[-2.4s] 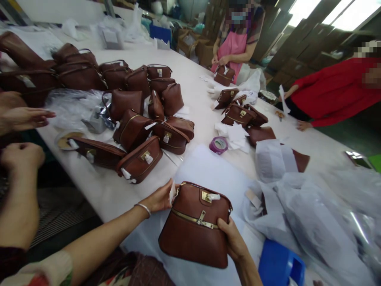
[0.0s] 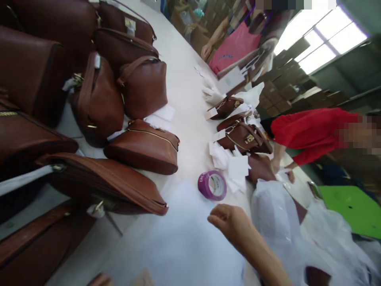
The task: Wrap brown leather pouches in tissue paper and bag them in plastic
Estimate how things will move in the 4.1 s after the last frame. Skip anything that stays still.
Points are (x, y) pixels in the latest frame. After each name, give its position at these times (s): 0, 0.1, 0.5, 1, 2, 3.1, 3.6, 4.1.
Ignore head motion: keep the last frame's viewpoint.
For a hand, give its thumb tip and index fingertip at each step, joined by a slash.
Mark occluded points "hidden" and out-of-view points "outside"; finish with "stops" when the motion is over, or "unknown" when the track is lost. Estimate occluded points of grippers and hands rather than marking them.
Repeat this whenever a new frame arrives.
bunch of white tissue sheets: (182, 242) (182, 242) (182, 242) (183, 255) (184, 260) (189, 256) outside (192, 261)
right hand: (210, 214)/(212, 215) (218, 232)/(222, 214) (222, 231)/(221, 218) (221, 227)/(223, 222) (223, 227)/(220, 225) (230, 254)/(218, 250) outside unknown

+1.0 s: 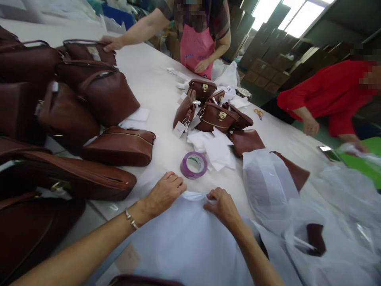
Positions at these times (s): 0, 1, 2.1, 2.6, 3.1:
bunch of white tissue sheets: (179, 238) (178, 241) (185, 238) outside (184, 240)
left hand: (179, 191)/(182, 191) (176, 201)/(177, 204) (129, 230)/(133, 205) (128, 223)/(141, 220) (142, 217)/(145, 214)
right hand: (208, 205)/(209, 200) (207, 203)/(203, 202) (211, 224)/(200, 223) outside unknown

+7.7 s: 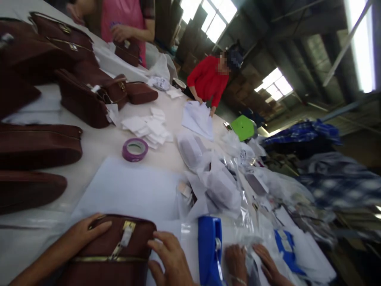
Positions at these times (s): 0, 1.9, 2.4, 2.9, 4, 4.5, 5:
brown leather pouch: (113, 253) hidden hidden hidden (128, 249) (131, 259) (123, 281)

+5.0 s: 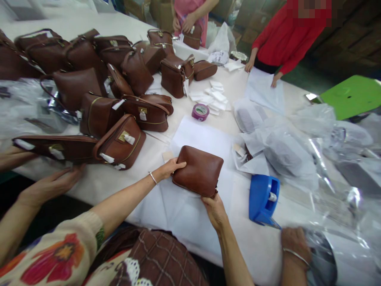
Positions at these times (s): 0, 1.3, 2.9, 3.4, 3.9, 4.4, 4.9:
brown leather pouch: (198, 171) (199, 164) (196, 172) (195, 180) (203, 172) (194, 177) (194, 177)
white tissue sheet: (192, 195) (192, 195) (192, 195) (192, 195) (192, 195) (198, 160) (200, 157)
right hand: (203, 196)/(207, 185) (208, 173)/(208, 171) (187, 163)/(192, 150) (192, 161)/(194, 150) (221, 136)/(220, 137) (218, 138)/(217, 135) (217, 137)/(216, 135)

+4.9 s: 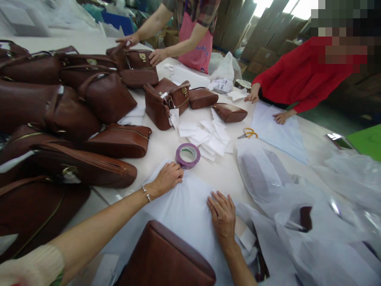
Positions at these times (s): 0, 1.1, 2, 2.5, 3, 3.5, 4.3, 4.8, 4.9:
white tissue sheet: (185, 218) (183, 222) (175, 202) (186, 212) (195, 224) (186, 237) (189, 240) (188, 238) (189, 237)
left hand: (181, 180)/(180, 179) (192, 189)/(200, 179) (193, 192)/(189, 186) (186, 197)/(182, 199) (158, 265)/(145, 268) outside outside outside outside
right hand: (209, 203)/(208, 199) (222, 214)/(222, 213) unknown

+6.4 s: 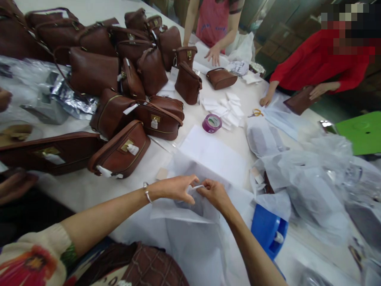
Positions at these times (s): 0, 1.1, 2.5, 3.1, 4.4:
white tissue sheet: (193, 199) (198, 196) (207, 197) (198, 195) (203, 195)
left hand: (192, 201)/(199, 183) (175, 177)/(171, 185) (199, 201)/(207, 191) (166, 205)/(177, 182) (201, 212)/(212, 196)
right hand: (199, 190)/(201, 192) (221, 201)/(223, 203) (251, 206)/(251, 200) (199, 207)/(205, 192) (232, 216)/(235, 207)

